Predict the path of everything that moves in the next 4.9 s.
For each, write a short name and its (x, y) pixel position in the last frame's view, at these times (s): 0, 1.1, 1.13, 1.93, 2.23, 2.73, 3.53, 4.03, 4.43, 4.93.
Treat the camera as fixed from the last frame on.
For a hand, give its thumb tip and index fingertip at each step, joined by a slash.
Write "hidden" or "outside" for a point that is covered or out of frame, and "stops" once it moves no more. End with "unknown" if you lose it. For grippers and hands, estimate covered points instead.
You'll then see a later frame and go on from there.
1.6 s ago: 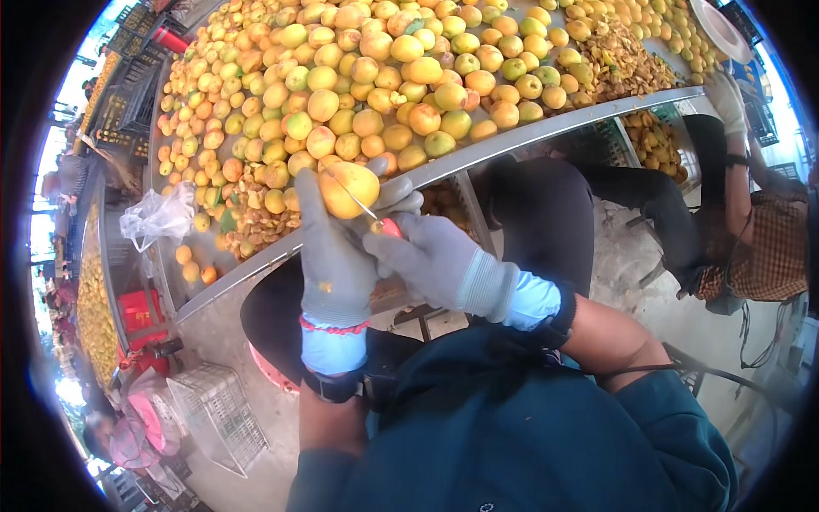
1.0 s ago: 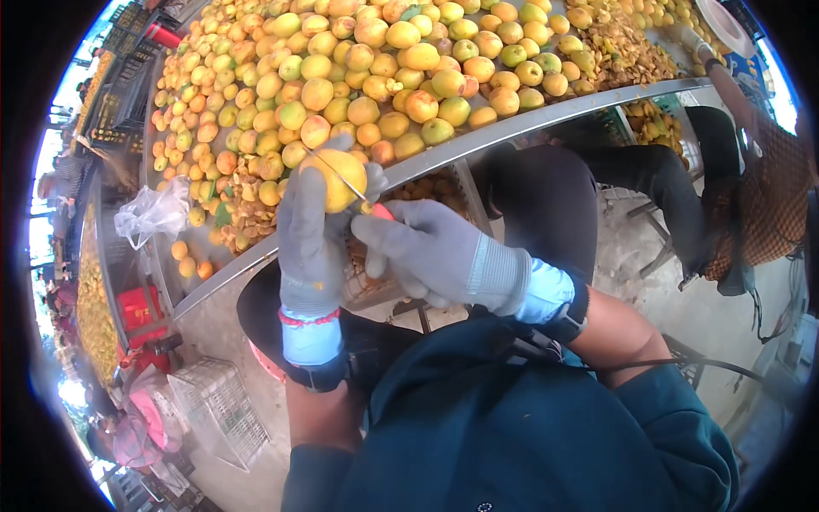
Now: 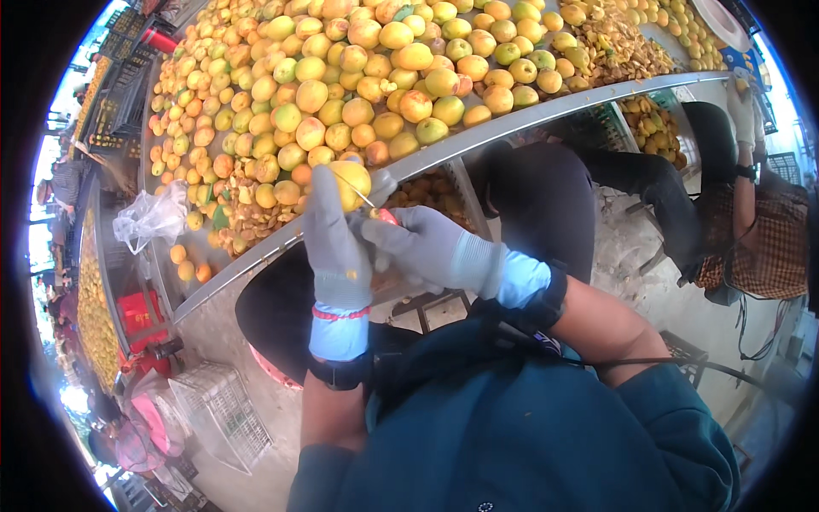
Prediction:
red-handled curved knife: (380, 214) (382, 152) (382, 152) (418, 149) (419, 149) (387, 179) (473, 100) (447, 66) (422, 55) (410, 40)
yellow apricot: (346, 186) (364, 219) (363, 219) (368, 197) (378, 199) (370, 221) (393, 217) (387, 185) (373, 120) (365, 131)
left hand: (318, 172)/(358, 161) (402, 232)/(357, 149) (403, 232)/(356, 150) (370, 179)/(356, 152) (306, 184)/(323, 161) (367, 215)/(355, 187) (360, 194)/(391, 196) (353, 162)/(360, 158) (365, 109)/(353, 105) (342, 98)/(369, 120)
right hand: (371, 227)/(378, 252) (348, 179)/(347, 189) (346, 177)/(342, 186) (383, 155)/(373, 167) (388, 178)/(372, 163) (362, 195)/(345, 182) (406, 146)/(380, 82) (428, 54)/(397, 96) (418, 31)/(391, 51) (399, 21)/(366, 45)

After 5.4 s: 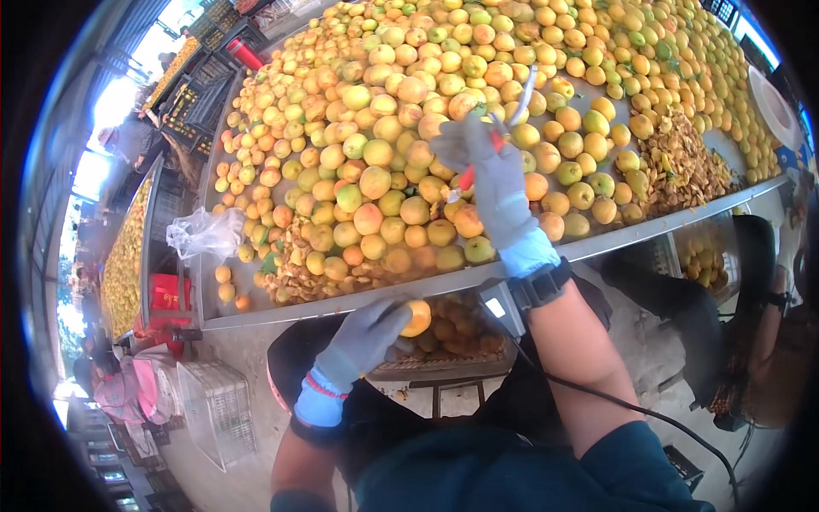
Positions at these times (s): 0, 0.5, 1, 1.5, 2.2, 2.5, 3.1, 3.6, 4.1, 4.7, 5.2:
red-handled curved knife: (496, 138) (457, 187) (412, 239) (411, 275) (391, 288) (377, 266) (404, 288) (397, 305) (403, 272) (394, 293) (386, 289)
orange apricot with red blush: (367, 219) (373, 212) (358, 223) (360, 264) (353, 279) (348, 275) (335, 273) (323, 280) (340, 268) stops
left hand: (404, 306)/(406, 301) (383, 225)/(365, 194) (316, 213)/(376, 190) (306, 248)/(372, 229) (319, 263)/(362, 255) (325, 260)/(360, 252) (369, 272)/(307, 233) (302, 254)/(357, 247) (299, 263)/(341, 229) (310, 275)/(338, 228) (313, 271)/(345, 230)
right hand: (476, 121)/(454, 130) (438, 200)/(454, 212) (410, 247)/(407, 272) (403, 287)/(399, 315) (378, 300)/(404, 296) (379, 265)/(394, 329) (394, 301)/(408, 329) (389, 314)/(406, 340) (398, 278)/(406, 325) (382, 307)/(398, 329) (380, 309)/(396, 314)

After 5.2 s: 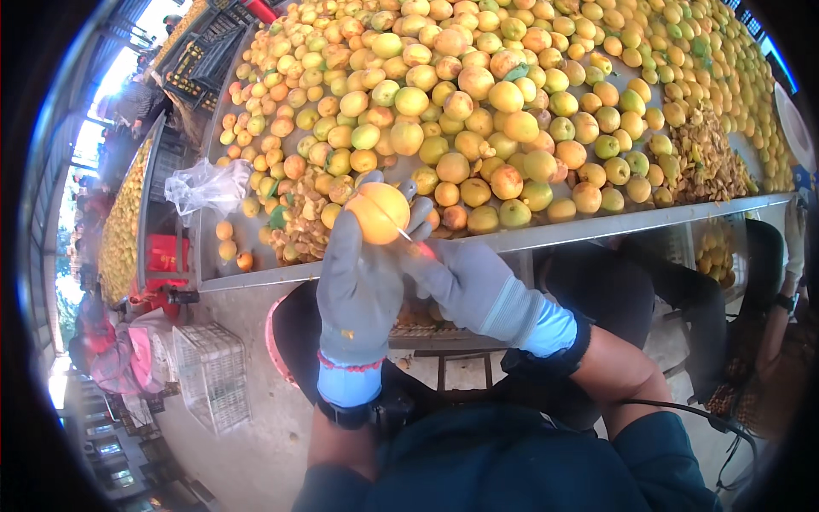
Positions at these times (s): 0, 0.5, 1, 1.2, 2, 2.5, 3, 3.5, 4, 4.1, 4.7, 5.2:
red-handled curved knife: (417, 247) (429, 241) (425, 242) (424, 242) (456, 189) (463, 188) (498, 164) (482, 185) (505, 164) (506, 161) (479, 204) (500, 190)
orange apricot with red blush: (377, 212) (391, 212) (378, 200) (385, 201) (441, 249) (426, 238) (459, 210) (441, 200) (463, 196) (464, 191) (459, 251) hidden
left hand: (342, 220)/(377, 178) (348, 205)/(395, 177) (336, 196)/(385, 177) (342, 199)/(396, 179) (468, 259)/(430, 190) (439, 229)/(417, 198) (392, 267)/(380, 237) (438, 208)/(439, 212) (448, 204)/(452, 190) (439, 194)/(451, 185) (317, 210)/(335, 196) (415, 158)/(389, 137)
right hand: (412, 269)/(424, 276) (420, 258)/(435, 275) (416, 263)/(427, 285) (414, 261)/(431, 268) (448, 207)/(439, 226) (444, 203)/(429, 229) (484, 176)/(436, 180) (445, 201)/(427, 186) (469, 174)/(449, 176) (478, 160)/(452, 164) (455, 225)/(448, 242) (476, 204)/(471, 216)

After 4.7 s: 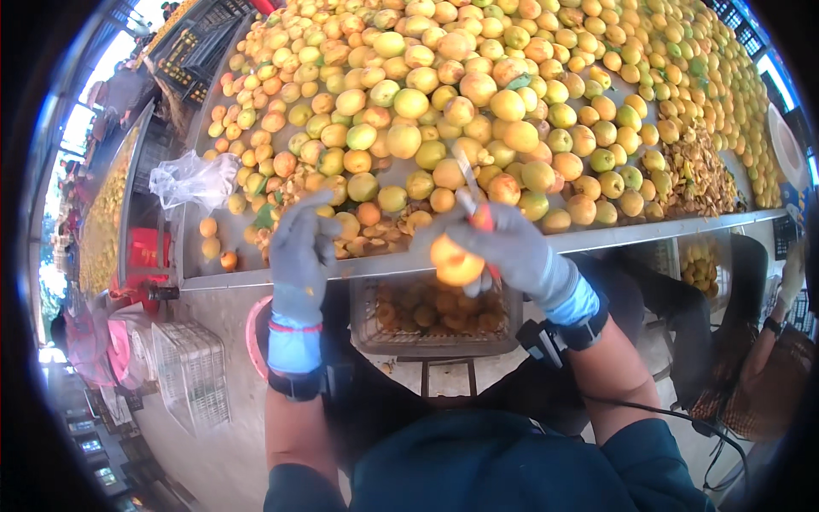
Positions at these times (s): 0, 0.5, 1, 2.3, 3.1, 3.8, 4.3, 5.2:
red-handled curved knife: (479, 212) (501, 199) (498, 215) (421, 309) (435, 379) (420, 343) (407, 321) (409, 311)
large yellow apricot: (403, 140) (405, 140) (422, 175) (387, 325) (351, 377) (360, 332) (356, 317) (384, 287)
left hand: (307, 210)/(326, 196) (409, 161)/(383, 138) (414, 203)/(404, 141) (398, 336)/(406, 250) (263, 297)/(400, 267) (346, 297)/(355, 223) (318, 294)/(376, 223) (335, 262)/(399, 239)
right hand: (454, 233)/(445, 250) (477, 213)/(469, 223) (501, 213)/(485, 256) (453, 289)/(435, 372) (440, 394)/(437, 418) (415, 361)/(418, 394) (410, 327)/(419, 366) (397, 332)/(412, 342)

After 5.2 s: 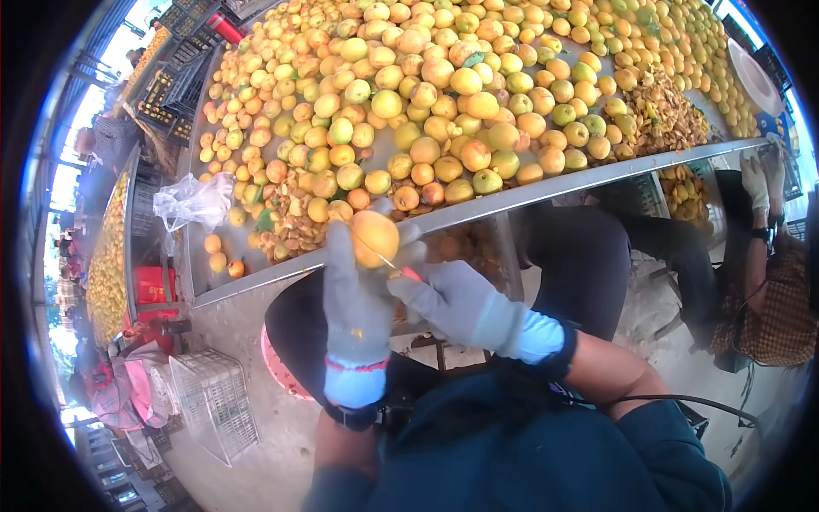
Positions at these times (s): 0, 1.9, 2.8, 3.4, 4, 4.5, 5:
red-handled curved knife: (403, 271) (435, 209) (542, 150) (526, 168) (487, 104) (494, 79) (442, 105)
large yellow apricot: (372, 238) (409, 254) (414, 256) (449, 267) (440, 205) (423, 172) (406, 142)
left hand: (329, 228)/(384, 209) (362, 221)/(363, 203) (390, 230)/(426, 226) (436, 227)/(453, 220) (448, 189)/(445, 167) (453, 157)/(445, 137) (375, 99)/(414, 121)
right hand: (393, 289)/(412, 304) (416, 221)/(399, 241) (502, 157)/(472, 172) (452, 201)/(448, 162) (461, 90)/(439, 133) (480, 62)/(469, 92) (422, 102)/(421, 111)

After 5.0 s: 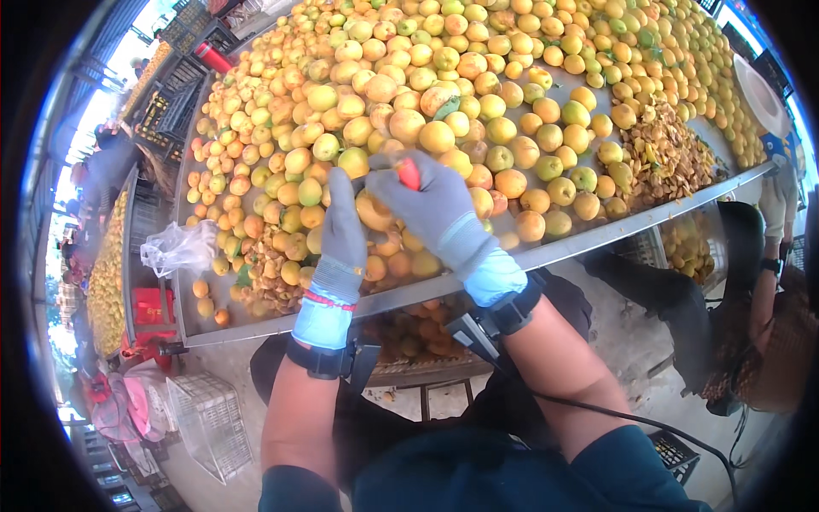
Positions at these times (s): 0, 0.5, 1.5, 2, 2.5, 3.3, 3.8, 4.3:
red-handled curved knife: (408, 172) (364, 211) (417, 188) (370, 238) (371, 264) (359, 289) (361, 266) (362, 304)
large yellow apricot: (374, 209) (328, 196) hidden hidden hidden hidden hidden hidden
yellow-green apricot: hidden hidden (311, 223) (325, 276) (316, 262) (325, 291) (302, 266) (309, 268)
left hand: (336, 167)/(385, 180) (299, 167)/(329, 179) (322, 216)/(313, 213) (296, 276)/(330, 235) (284, 258)/(330, 229) (306, 283)/(318, 258) (277, 264)/(308, 229) (270, 265)/(326, 231)
right hand: (382, 173)/(388, 177) (365, 224)/(379, 216) (411, 194)/(404, 214) (385, 233)/(367, 287) (363, 279)/(377, 307) (348, 310)/(364, 312) (382, 261)/(389, 333) (354, 320)/(371, 324)

